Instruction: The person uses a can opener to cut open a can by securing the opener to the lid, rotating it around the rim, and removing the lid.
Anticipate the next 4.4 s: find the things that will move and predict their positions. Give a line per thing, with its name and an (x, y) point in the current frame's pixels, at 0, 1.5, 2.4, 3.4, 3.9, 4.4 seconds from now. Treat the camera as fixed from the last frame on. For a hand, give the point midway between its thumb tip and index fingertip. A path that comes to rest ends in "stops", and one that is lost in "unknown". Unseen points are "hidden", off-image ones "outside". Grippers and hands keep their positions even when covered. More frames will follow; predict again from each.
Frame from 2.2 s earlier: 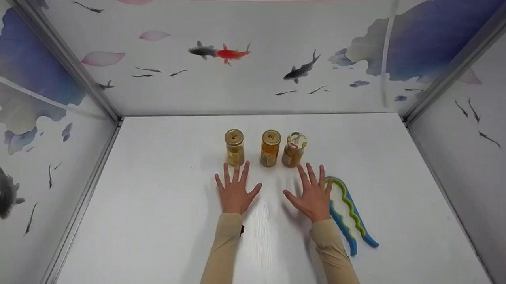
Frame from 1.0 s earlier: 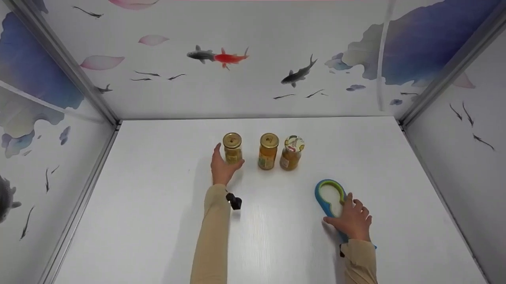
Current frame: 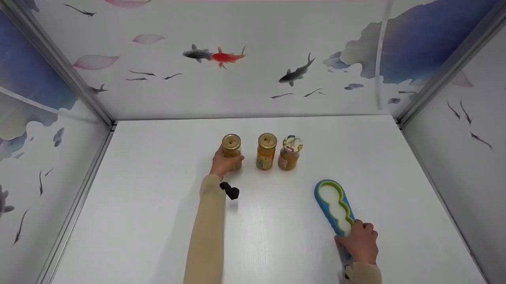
glass jar of yellow fruit: (232, 153) (239, 170) (255, 176) (268, 184) (271, 187) (272, 188)
gold metal lid: (231, 141) (238, 158) (256, 167) (271, 175) stops
blue and green jar opener: (337, 211) (315, 202) (302, 183) (274, 173) (270, 176) (268, 176)
left hand: (240, 150) (248, 170) (263, 176) (276, 184) (281, 187) (281, 186)
right hand: (349, 230) (334, 216) (325, 195) (301, 181) (297, 182) (295, 183)

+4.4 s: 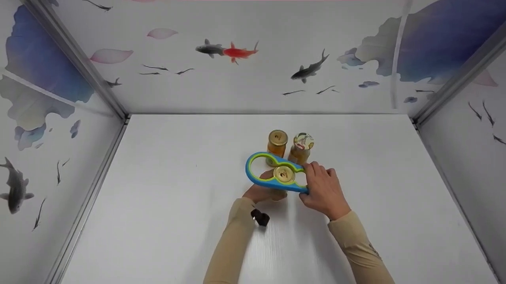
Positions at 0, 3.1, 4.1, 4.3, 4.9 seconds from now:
glass jar of yellow fruit: (281, 185) (276, 190) (255, 173) (252, 170) (242, 160)
gold metal lid: (284, 174) (285, 173) (315, 169) (320, 171) (317, 188)
blue and green jar opener: (279, 173) (278, 176) (309, 169) (314, 171) (312, 188)
left hand: (290, 184) (284, 192) (266, 175) (264, 171) (249, 160)
right hand: (305, 181) (300, 170) (330, 171) (336, 174) (333, 191)

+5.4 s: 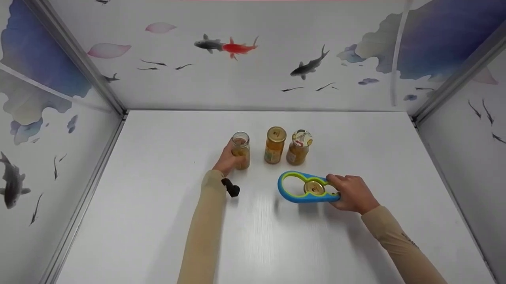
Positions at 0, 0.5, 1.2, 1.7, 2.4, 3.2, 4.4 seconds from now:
gold metal lid: (314, 189) (310, 192) (312, 191) (311, 185) (300, 183) (288, 188) (284, 195)
blue and green jar opener: (309, 188) (305, 191) (307, 191) (307, 184) (296, 183) (283, 188) (277, 197)
left hand: (248, 151) (248, 149) (233, 153) (229, 167) (256, 182) (288, 190) (284, 188)
right hand: (329, 191) (326, 194) (328, 195) (326, 189) (315, 186) (303, 189) (299, 190)

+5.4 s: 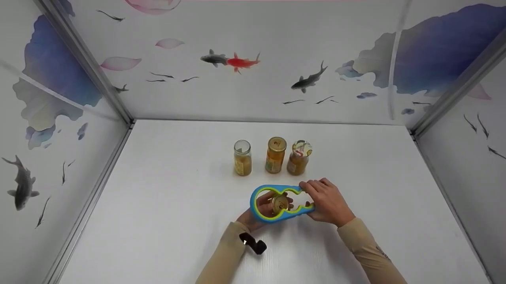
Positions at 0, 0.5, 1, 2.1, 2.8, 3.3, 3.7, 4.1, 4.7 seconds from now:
gold metal lid: (281, 204) (279, 202) (266, 198) (243, 186) (240, 186) (238, 185) stops
blue and green jar opener: (283, 203) (297, 198) (310, 199) (322, 210) (321, 215) (322, 216) (323, 215) (325, 214) (329, 213)
left hand: (284, 197) (283, 203) (272, 198) (251, 187) (248, 187) (245, 186) (246, 185) (248, 182) (259, 178)
right hand: (303, 199) (317, 197) (332, 203) (344, 216) (345, 220) (345, 221) (346, 220) stops

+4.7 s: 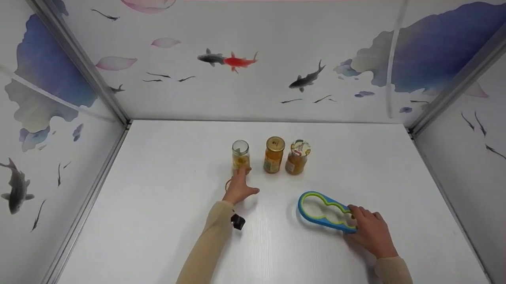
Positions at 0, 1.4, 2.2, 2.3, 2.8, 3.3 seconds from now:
blue and green jar opener: (328, 212) (351, 213) (349, 213) (349, 212) (350, 214) (347, 210)
left hand: (258, 178) (276, 155) (282, 153) (282, 153) (281, 156) (285, 160)
right hand: (349, 219) (371, 225) (369, 224) (369, 224) (372, 225) (367, 221)

